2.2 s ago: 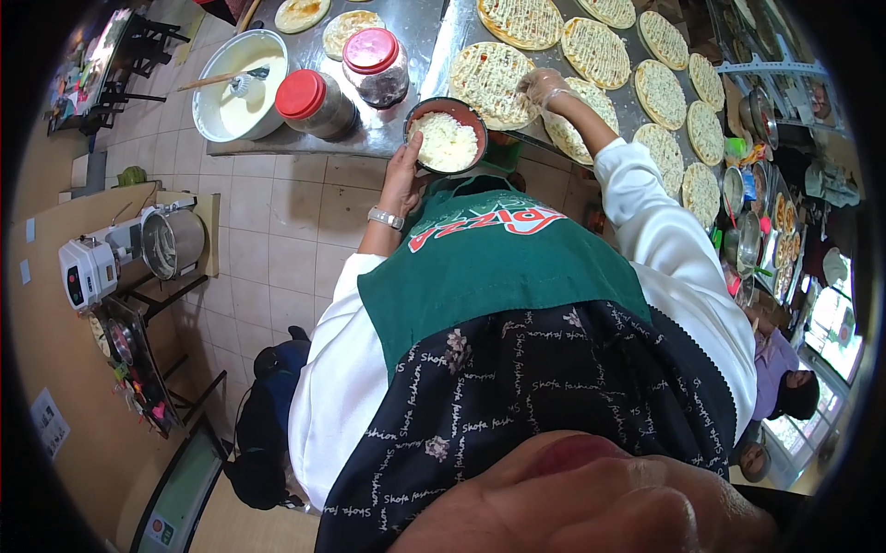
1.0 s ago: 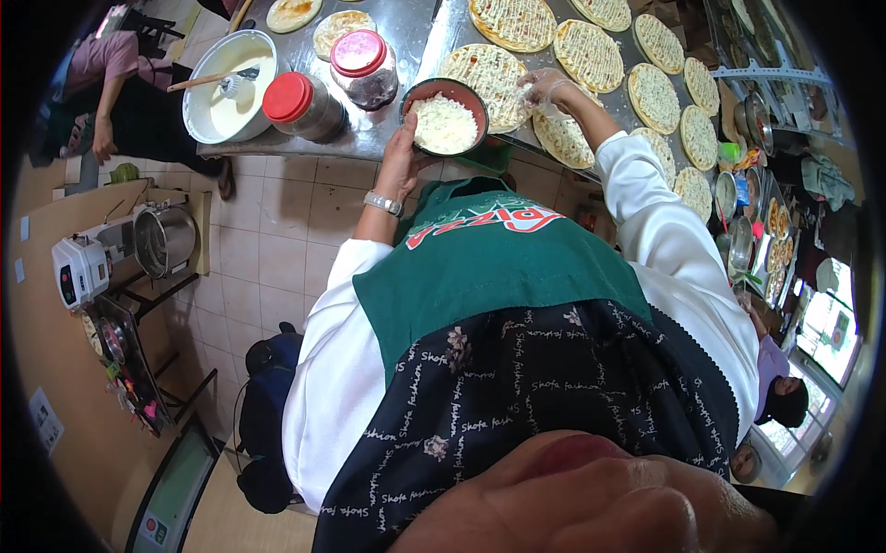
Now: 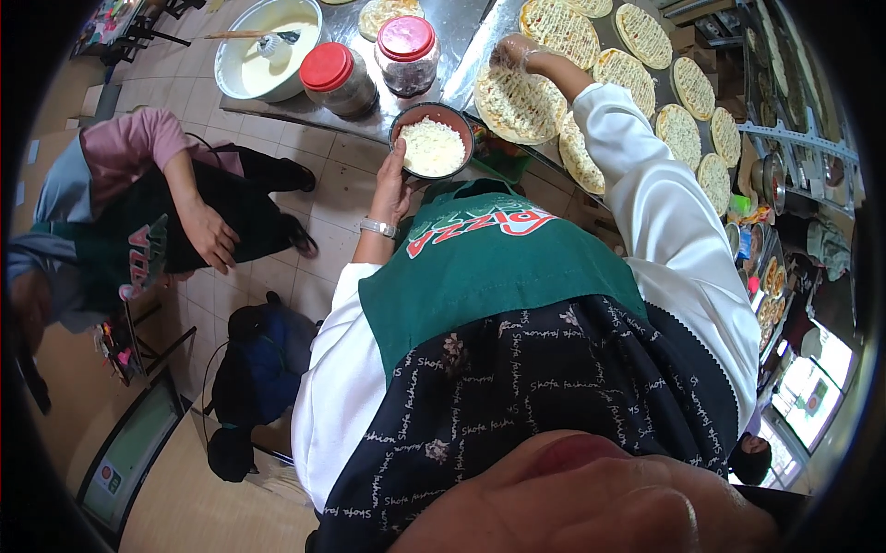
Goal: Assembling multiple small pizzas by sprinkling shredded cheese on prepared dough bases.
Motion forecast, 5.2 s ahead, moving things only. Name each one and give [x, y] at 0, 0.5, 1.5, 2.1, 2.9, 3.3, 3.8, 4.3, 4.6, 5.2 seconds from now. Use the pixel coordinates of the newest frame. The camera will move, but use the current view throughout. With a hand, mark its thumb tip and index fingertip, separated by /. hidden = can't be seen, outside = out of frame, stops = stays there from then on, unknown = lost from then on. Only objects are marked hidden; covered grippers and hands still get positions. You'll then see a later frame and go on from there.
red-brown bowl of shredded cheese: [432, 141] [441, 135] [466, 137] [470, 120] [428, 141] [429, 139] [442, 140] [424, 151] [435, 155] [451, 149]
left hand: [396, 142]/[413, 142] [408, 135]/[420, 134] [441, 129]/[448, 137] [440, 111]/[450, 117] [390, 142]/[407, 140] [397, 136]/[412, 138] [407, 135]/[424, 139] [390, 151]/[407, 150] [403, 149]/[417, 152] [422, 140]/[436, 146]
right hand: [502, 63]/[497, 59] [495, 79]/[493, 76] [458, 142]/[449, 122] [508, 93]/[502, 87] [518, 64]/[516, 57] [564, 83]/[563, 83] [563, 93]/[560, 89] [542, 84]/[538, 81] [521, 117]/[516, 115] [515, 126]/[505, 121]

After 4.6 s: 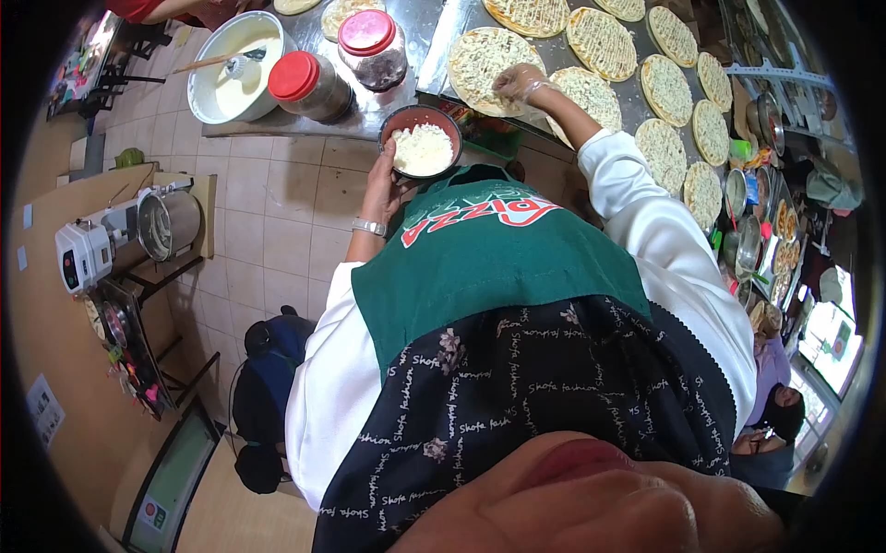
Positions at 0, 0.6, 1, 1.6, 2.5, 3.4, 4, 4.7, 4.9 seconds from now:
red-brown bowl of shredded cheese: [421, 142] [436, 134] [439, 137] [452, 118] [437, 115] [519, 68] [580, 52] [532, 77] [522, 88]
left hand: [387, 143]/[403, 143] [405, 131]/[421, 134] [408, 134]/[423, 138] [427, 119]/[437, 125] [404, 113]/[421, 114] [501, 60]/[504, 69] [564, 37]/[562, 47] [506, 73]/[510, 77] [493, 89]/[497, 87]
right hand: [502, 91]/[496, 90] [497, 101]/[487, 98] [480, 91]/[478, 91] [450, 142]/[452, 128] [537, 79]/[534, 75] [510, 93]/[510, 74] [602, 31]/[590, 23] [580, 31]/[574, 25] [584, 46]/[578, 42]

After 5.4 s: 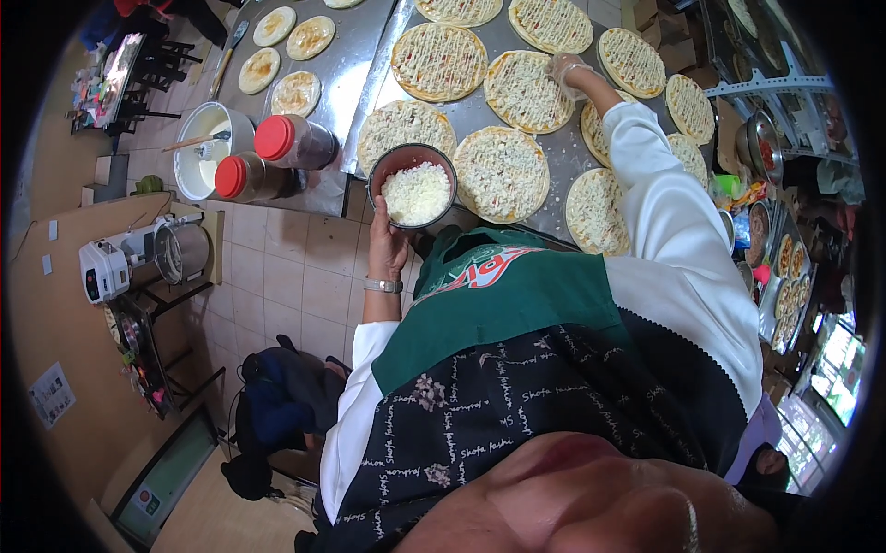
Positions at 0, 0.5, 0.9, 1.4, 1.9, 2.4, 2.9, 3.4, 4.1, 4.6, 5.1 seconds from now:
red-brown bowl of shredded cheese: [413, 185] [414, 192] [416, 193] [444, 170] [467, 152] [496, 136] [472, 134] [413, 190] [411, 195] [414, 193] [417, 190]
left hand: [376, 200]/[397, 188] [379, 207]/[397, 194] [379, 209]/[398, 196] [410, 174]/[426, 172] [439, 151]/[458, 157] [469, 129]/[475, 134] [435, 137]/[451, 138] [380, 205]/[397, 192] [376, 213]/[394, 199] [379, 210]/[397, 197] [381, 206]/[398, 193]
right hand: [548, 75]/[549, 73] [510, 52]/[507, 51] [550, 56]/[555, 55] [515, 76]/[508, 71] [472, 176]/[465, 159] [497, 123]/[487, 115] [558, 82]/[554, 79] [519, 48]/[520, 46] [506, 79]/[504, 76] [532, 108]/[525, 107] [560, 90]/[557, 89]

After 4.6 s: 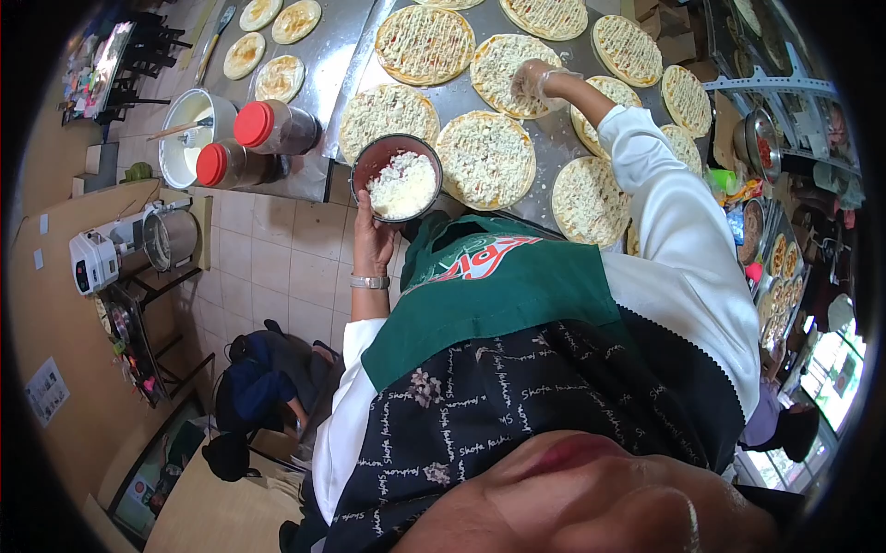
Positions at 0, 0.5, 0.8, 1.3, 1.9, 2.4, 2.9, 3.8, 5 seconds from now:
red-brown bowl of shredded cheese: [396, 177] [399, 174] [396, 176] [398, 175] [420, 162] [464, 144] [438, 149] [388, 183] [343, 147]
left hand: [358, 195]/[379, 181] [360, 190]/[380, 176] [357, 195]/[376, 181] [356, 195]/[377, 180] [394, 167]/[403, 164] [437, 143]/[445, 143] [403, 155]/[420, 151] [351, 200]/[370, 187] [317, 155]/[329, 146]
right hand: [523, 93]/[516, 92] [554, 76]/[551, 75] [544, 79]/[546, 79] [541, 43]/[546, 43] [515, 82]/[510, 80] [468, 171]/[460, 162] [499, 50]/[493, 44] [565, 91]/[565, 83] [332, 177]/[338, 157]

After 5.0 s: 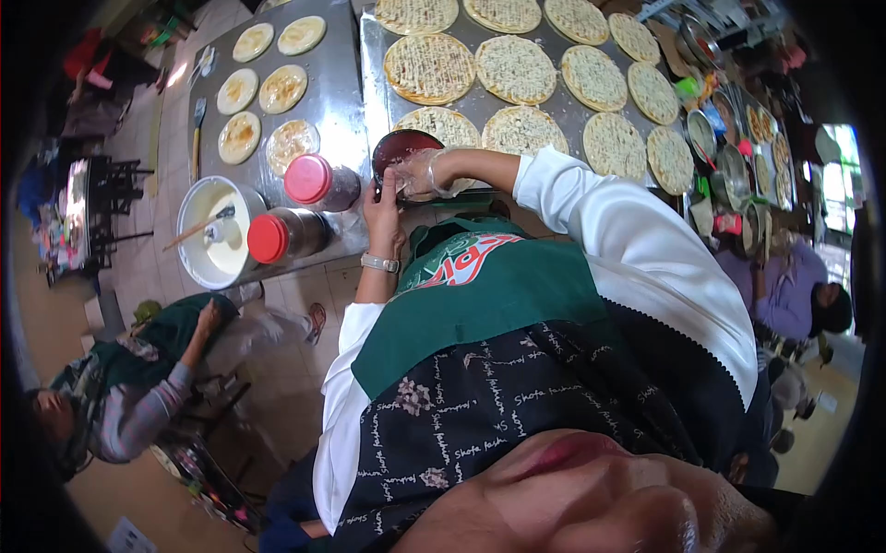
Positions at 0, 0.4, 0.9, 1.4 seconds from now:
red-brown bowl of shredded cheese: [407, 163] [406, 143] [403, 100] [388, 133]
left hand: [388, 173]/[388, 173] [383, 148]/[385, 149] [383, 101]/[388, 106] [361, 145]/[372, 144]
right hand: [404, 197]/[399, 183] [401, 173]/[397, 162] [417, 60]/[413, 57] [415, 45]/[411, 44]

